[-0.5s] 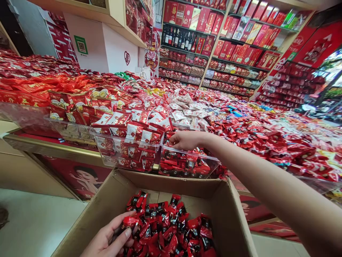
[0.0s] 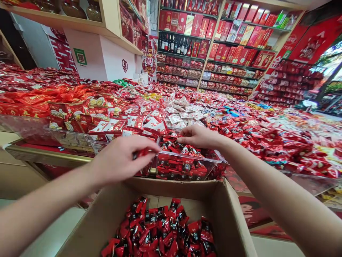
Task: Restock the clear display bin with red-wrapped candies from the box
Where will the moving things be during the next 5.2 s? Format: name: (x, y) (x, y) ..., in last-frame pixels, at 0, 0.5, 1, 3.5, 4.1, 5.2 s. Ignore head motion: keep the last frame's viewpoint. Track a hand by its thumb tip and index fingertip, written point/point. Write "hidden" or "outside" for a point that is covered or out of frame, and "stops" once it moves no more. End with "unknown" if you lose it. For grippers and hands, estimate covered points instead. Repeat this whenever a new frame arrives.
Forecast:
left hand: (155, 157)/(159, 154) (175, 156)/(173, 152) (172, 153)/(170, 150) (179, 148)/(176, 147) (173, 161)/(168, 157) unknown
right hand: (179, 141)/(182, 143) (200, 129)/(202, 134) (204, 135)/(204, 135) (183, 151)/(181, 150) (189, 146)/(189, 145) (192, 149)/(192, 147)

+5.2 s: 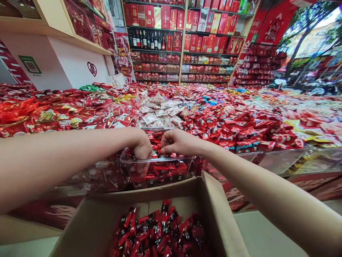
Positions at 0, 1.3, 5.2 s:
right hand: (163, 153)/(162, 150) (161, 147)/(162, 146) (131, 174)/(137, 171)

